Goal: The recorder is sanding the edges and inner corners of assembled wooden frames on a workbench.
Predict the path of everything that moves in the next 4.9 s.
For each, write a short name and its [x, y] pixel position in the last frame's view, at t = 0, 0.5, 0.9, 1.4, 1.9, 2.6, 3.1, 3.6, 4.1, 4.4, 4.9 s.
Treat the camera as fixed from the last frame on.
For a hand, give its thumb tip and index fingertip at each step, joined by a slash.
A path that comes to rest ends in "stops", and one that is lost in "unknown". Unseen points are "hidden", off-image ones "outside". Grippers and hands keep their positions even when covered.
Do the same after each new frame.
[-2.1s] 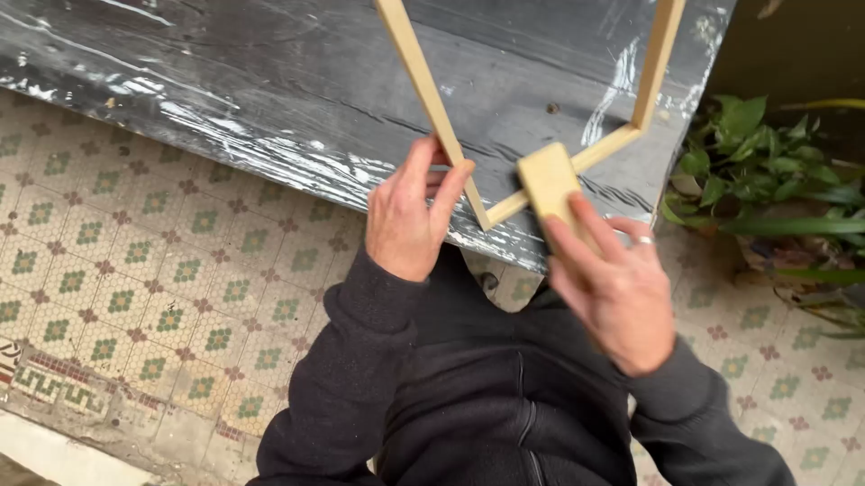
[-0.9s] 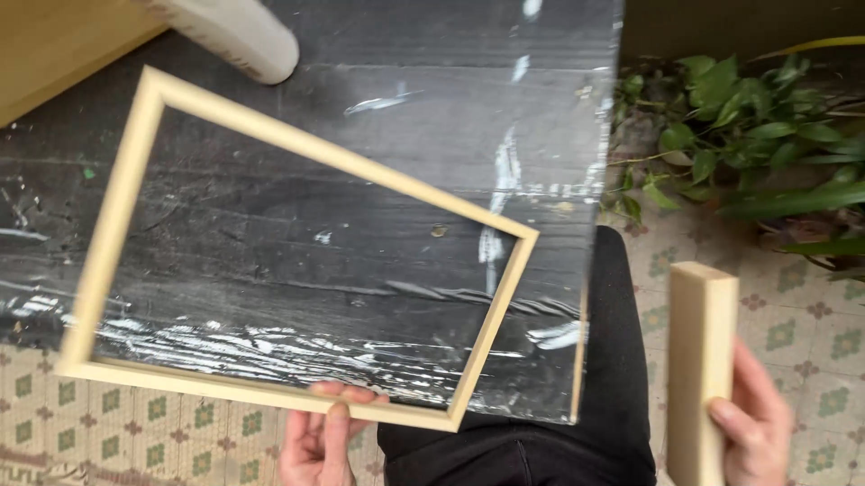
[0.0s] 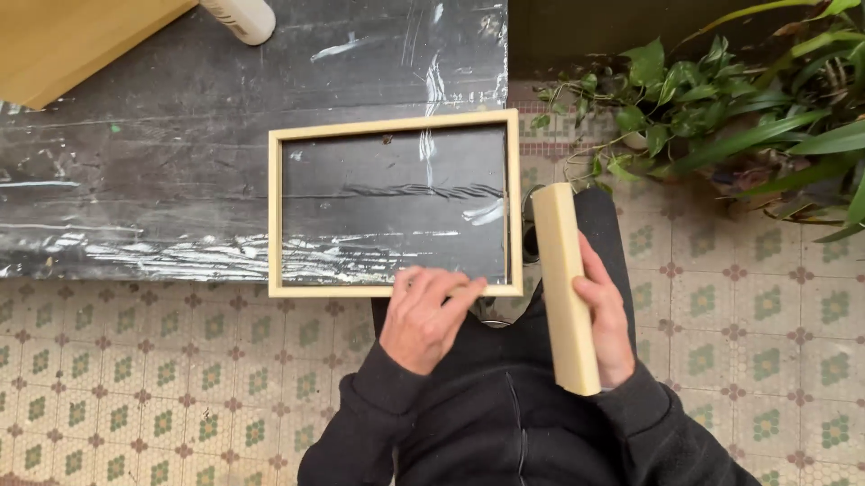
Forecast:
rectangular wooden frame: [395, 205] [397, 200] [384, 206] [383, 200] [375, 196] [374, 205] [371, 202] [376, 203] [387, 194] stops
long wooden sanding block: [566, 289] [536, 288] [534, 283] [524, 274] [516, 279] [514, 211] [508, 279] [512, 225] [511, 124] [520, 274] [511, 194]
left hand: [464, 301]/[479, 279] [462, 298]/[477, 276] [489, 306]/[504, 250] [492, 304]/[506, 235] [489, 297]/[497, 233] [487, 308]/[494, 242] [489, 303]/[493, 233] [486, 299]/[496, 234] [485, 299]/[496, 237] [484, 299]/[497, 241] [478, 303]/[487, 245]
right hand: [581, 273]/[571, 227] [537, 288]/[552, 240] [536, 283]/[544, 237] [522, 269]/[538, 223] [511, 272]/[526, 219] [512, 203]/[530, 153] [508, 281]/[529, 232] [508, 221]/[528, 176] [507, 127]/[525, 77] [517, 283]/[529, 232] [508, 203]/[523, 150]

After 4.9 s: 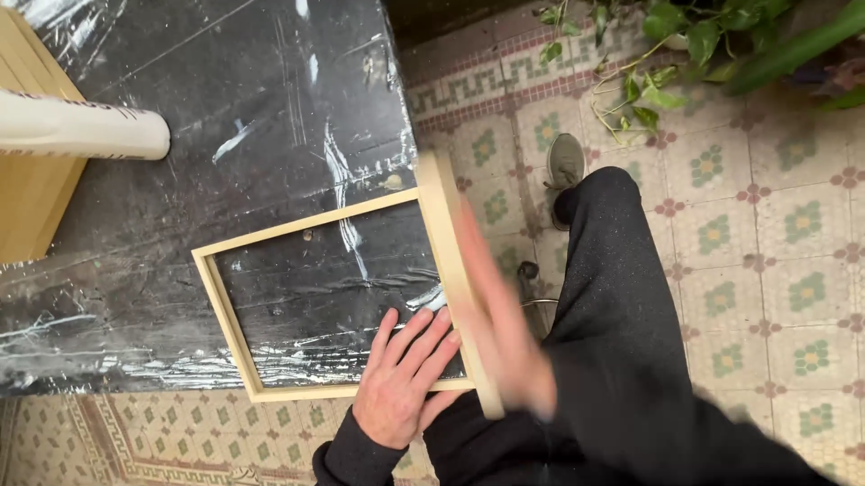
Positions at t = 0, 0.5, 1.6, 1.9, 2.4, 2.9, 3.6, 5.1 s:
long wooden sanding block: [457, 283] [433, 180] [470, 343] [472, 353] [479, 385] [463, 264] [488, 406] [430, 205]
right hand: [456, 295]/[462, 223] [432, 185]/[439, 111] [455, 344]/[479, 260] [465, 367]/[486, 287] [467, 375]/[484, 297] [461, 276]/[474, 214] [479, 401]/[480, 327] [412, 212]/[436, 126]

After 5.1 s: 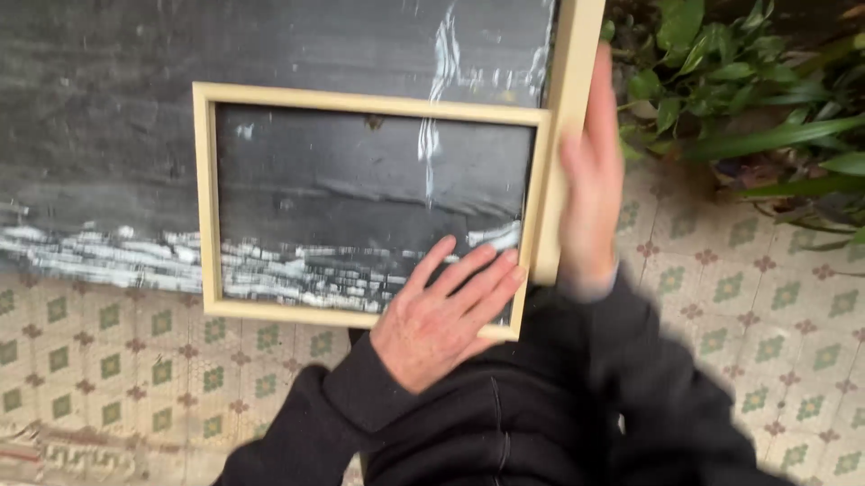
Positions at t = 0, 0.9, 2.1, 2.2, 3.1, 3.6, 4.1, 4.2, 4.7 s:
rectangular wooden frame: [369, 209] [378, 220] [382, 194] [382, 200] [378, 194] [373, 201] [375, 191] [380, 191] [373, 201]
long wooden sanding block: [565, 132] [549, 232] [563, 279] [565, 283] [573, 131] [560, 168] [538, 325] [547, 272] [552, 184]
left hand: [490, 344]/[518, 270] [489, 356]/[517, 284] [505, 329]/[516, 249] [509, 334]/[517, 256] [508, 326]/[523, 252] [508, 335]/[516, 256] [516, 322]/[518, 251] [512, 323]/[516, 250] [505, 332]/[514, 257]
right hand: [568, 129]/[599, 49] [544, 230]/[579, 160] [572, 288]/[591, 227] [575, 290]/[600, 228] [569, 142]/[607, 70] [551, 179]/[589, 104] [540, 302]/[574, 242] [539, 281]/[576, 214] [546, 191]/[575, 128]

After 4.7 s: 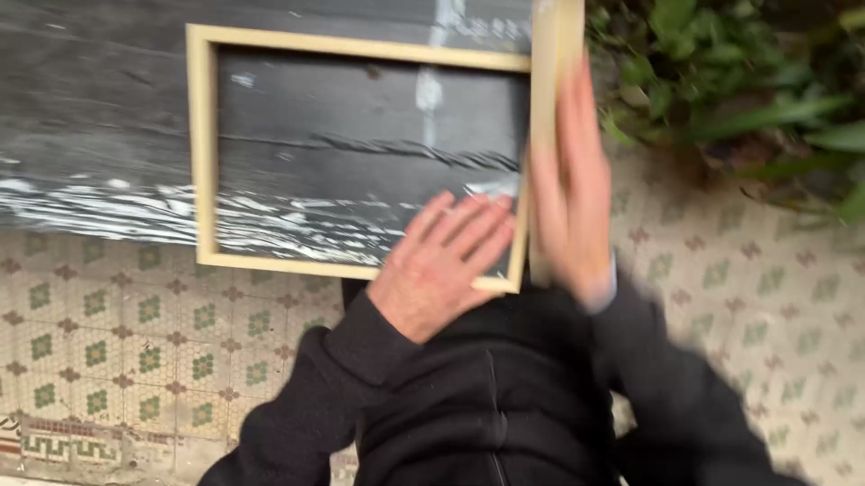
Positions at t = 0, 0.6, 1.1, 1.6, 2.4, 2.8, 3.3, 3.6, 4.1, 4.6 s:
rectangular wooden frame: [365, 157] [363, 150] [362, 171] [378, 161] [381, 150] [482, 186] [427, 103] [420, 95] [441, 97] [435, 94]
long wooden sanding block: [549, 135] [541, 200] [651, 59] [644, 240] [653, 259] [647, 262] [554, 273] [533, 279] [527, 282] [542, 275]
left hand: [499, 295]/[510, 214] [497, 294]/[509, 212] [489, 304]/[501, 221] [505, 308]/[531, 282] [364, 67]/[376, 27] [378, 105]/[371, 79] [321, 99]/[304, 87] [315, 85]/[299, 65] [383, 130]/[347, 59] [484, 271]/[520, 230]
right hand: [543, 143]/[573, 75] [532, 227]/[558, 156] [651, 16]/outside [644, 239]/[670, 200] [653, 257]/[679, 211] [654, 260]/[678, 213] [562, 279]/[583, 216] [532, 287]/[549, 228] [524, 291]/[549, 233] [543, 283]/[561, 227]

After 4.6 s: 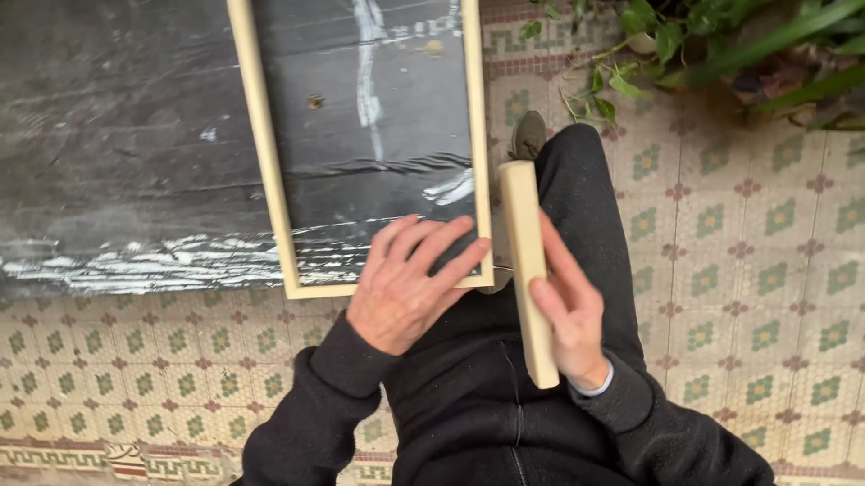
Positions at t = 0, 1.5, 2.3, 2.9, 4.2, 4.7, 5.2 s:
rectangular wooden frame: [372, 128] [356, 135] [360, 111] [368, 117] [374, 140] [368, 152] [369, 149]
long wooden sanding block: [528, 274] [492, 192] [488, 174] [496, 241] outside [471, 0] [482, 52]
left hand: [467, 283]/[487, 237] [467, 299]/[467, 221] [463, 290]/[470, 218] [469, 284]/[467, 220] [468, 311]/[470, 232] [462, 312]/[469, 230] [455, 316]/[465, 236]
right hand: [530, 283]/[540, 221] [489, 205]/[507, 139] [480, 193]/[502, 116] [496, 246]/[511, 183] outside outside outside

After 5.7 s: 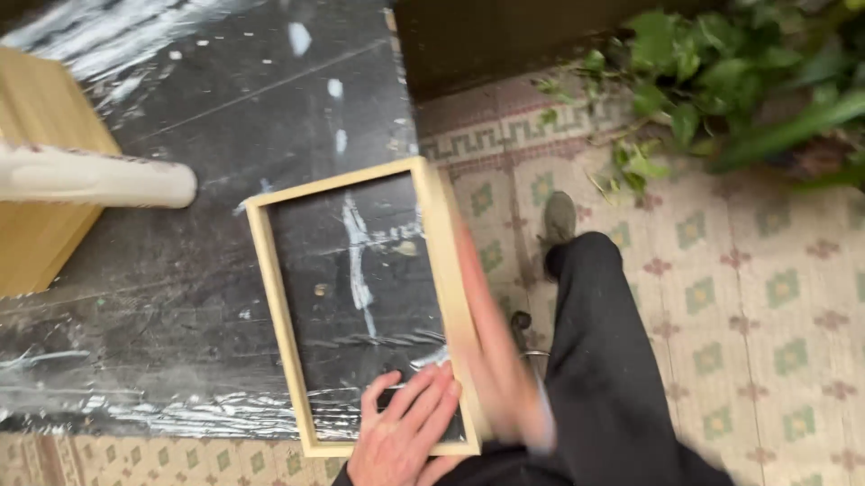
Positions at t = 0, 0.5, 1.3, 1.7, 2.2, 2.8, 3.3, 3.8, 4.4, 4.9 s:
rectangular wooden frame: [362, 313] [355, 321] [341, 315] [344, 316] [361, 310] [373, 306] [355, 294] [363, 289] [408, 296] [368, 301]
long wooden sanding block: [457, 300] [452, 348] [432, 330] [458, 331] [481, 374] [429, 142] [602, 256] [662, 302] [596, 323] [468, 257]
left hand: [459, 457]/[451, 378] [467, 452]/[451, 382] [455, 438]/[445, 380] [466, 453]/[450, 380] [477, 451]/[466, 376] [474, 446]/[458, 378] [471, 446]/[452, 377] [471, 424]/[489, 408] [412, 187]/[376, 59] [476, 446]/[461, 377]
right hand: [422, 145]/[429, 78] [420, 210]/[418, 138] [418, 320]/[444, 237] [450, 338]/[466, 268] [482, 373]/[490, 305] [429, 151]/[435, 80] [607, 272]/[609, 224] [669, 297]/[673, 252] [603, 326]/[604, 272] [471, 279]/[477, 216]

